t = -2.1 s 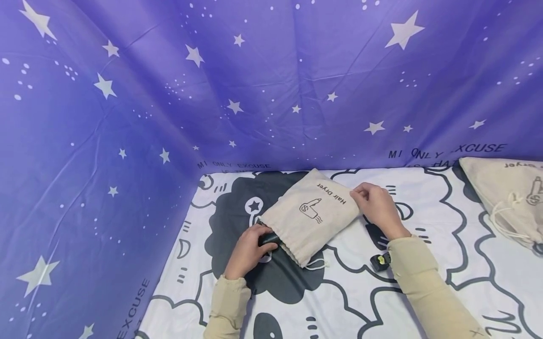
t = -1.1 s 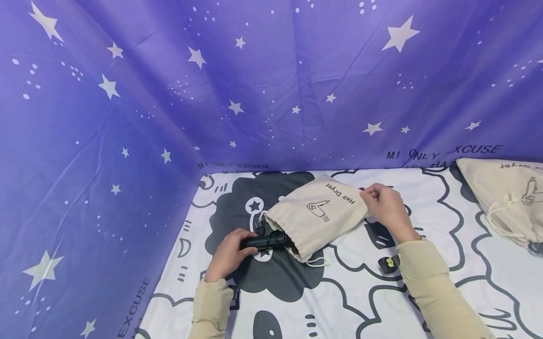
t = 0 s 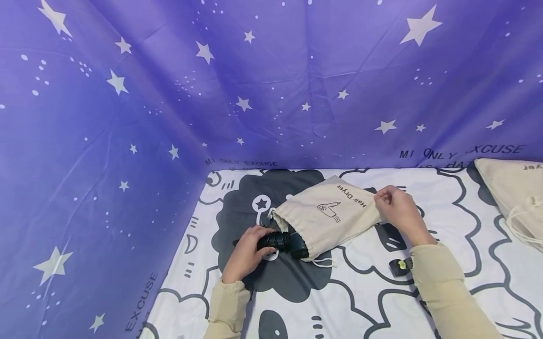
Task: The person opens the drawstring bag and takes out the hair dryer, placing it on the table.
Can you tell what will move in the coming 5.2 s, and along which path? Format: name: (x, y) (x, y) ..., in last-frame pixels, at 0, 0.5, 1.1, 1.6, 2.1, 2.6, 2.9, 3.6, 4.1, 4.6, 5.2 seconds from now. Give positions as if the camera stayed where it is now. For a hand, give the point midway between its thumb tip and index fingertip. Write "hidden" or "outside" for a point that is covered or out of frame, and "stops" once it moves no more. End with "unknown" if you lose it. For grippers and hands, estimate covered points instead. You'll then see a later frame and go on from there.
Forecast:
dark teal hair dryer: (285, 243) (283, 244) (282, 243) (277, 246) (273, 245) (273, 245) (273, 245) (265, 242) (261, 228) (258, 223) (254, 211)
beige drawstring hair dryer bag: (326, 215) (325, 215) (328, 214) (330, 214) (334, 213) (337, 212) (337, 212) (340, 215) stops
left hand: (282, 242) (275, 244) (271, 247) (265, 251) (261, 252) (261, 252) (261, 252) (253, 251) (254, 242) (251, 242) (254, 229)
right hand: (386, 197) (385, 196) (380, 197) (384, 196) (390, 192) (342, 229) (333, 249) (343, 251) (348, 256) stops

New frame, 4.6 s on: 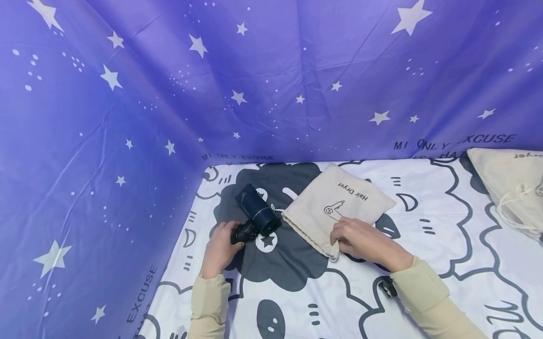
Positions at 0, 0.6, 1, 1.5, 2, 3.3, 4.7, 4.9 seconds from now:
dark teal hair dryer: (255, 216) (250, 204) (244, 199) (242, 198) (245, 201) stops
beige drawstring hair dryer bag: (336, 209) (336, 210) (336, 211) (336, 212) (335, 214) (324, 213) (302, 219) (302, 217)
left hand: (248, 235) (251, 222) (253, 214) (251, 212) (275, 203) (289, 226) (274, 236) (280, 233)
right hand: (344, 246) (345, 248) (347, 250) (350, 250) (371, 226) (368, 203) (345, 198) (353, 201)

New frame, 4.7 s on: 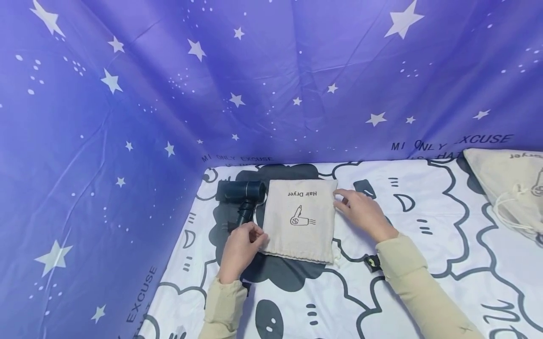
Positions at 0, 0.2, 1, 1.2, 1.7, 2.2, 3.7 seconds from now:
left hand: (271, 237) (278, 234) (319, 228) (330, 228) (351, 227) (376, 230) (485, 232)
right hand: (342, 198) (351, 201) (391, 210) (406, 211) (438, 217) (473, 223) unknown

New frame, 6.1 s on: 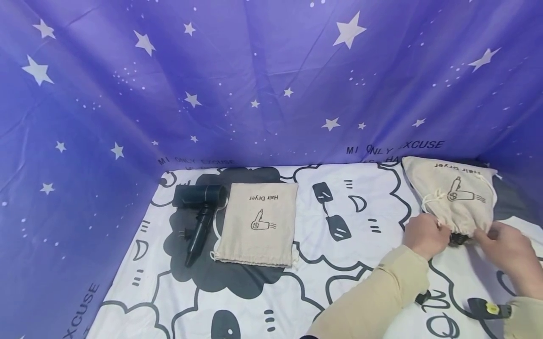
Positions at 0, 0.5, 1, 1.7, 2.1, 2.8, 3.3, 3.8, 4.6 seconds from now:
beige drawstring hair dryer bag: (454, 195) (448, 197) (440, 199) (427, 201) (416, 201) (387, 200) (374, 200) (353, 200) (330, 203)
right hand: (495, 233) (483, 232) (475, 231) (461, 232) (450, 230) (423, 229) (409, 230) (388, 229) (359, 237)

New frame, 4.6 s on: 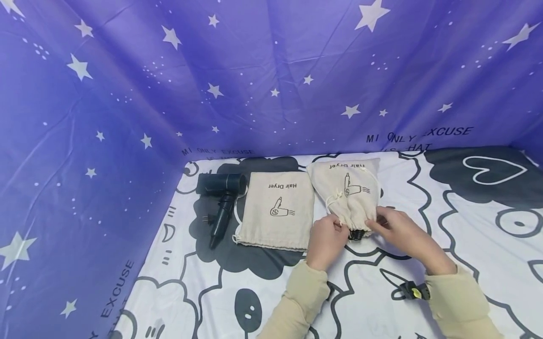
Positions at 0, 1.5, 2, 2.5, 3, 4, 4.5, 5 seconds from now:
left hand: (352, 230) (349, 230) (344, 226) (336, 227) (337, 227) (326, 226) (323, 225) (322, 226)
right hand: (378, 225) (373, 232) (378, 227) (387, 226) (387, 225) (393, 230) (399, 232) (400, 232)

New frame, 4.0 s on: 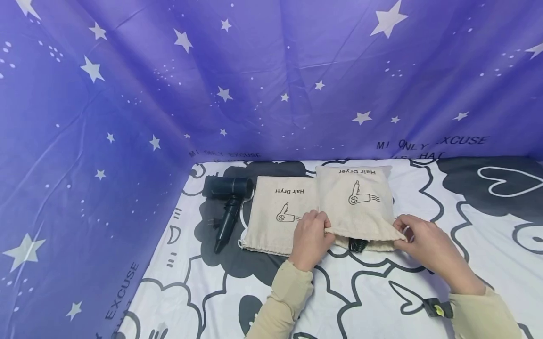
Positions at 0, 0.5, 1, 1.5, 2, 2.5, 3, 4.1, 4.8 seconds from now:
beige drawstring hair dryer bag: (356, 202) (357, 202) (357, 202) (359, 203) (360, 206) (360, 206) (361, 206) (365, 209) (366, 211)
left hand: (334, 234) (331, 232) (330, 233) (333, 238) (348, 229) (333, 204) (331, 205) (335, 212) (327, 201)
right hand: (404, 240) (410, 243) (411, 242) (416, 245) (419, 248) (420, 245) (424, 245) (437, 233) (437, 234)

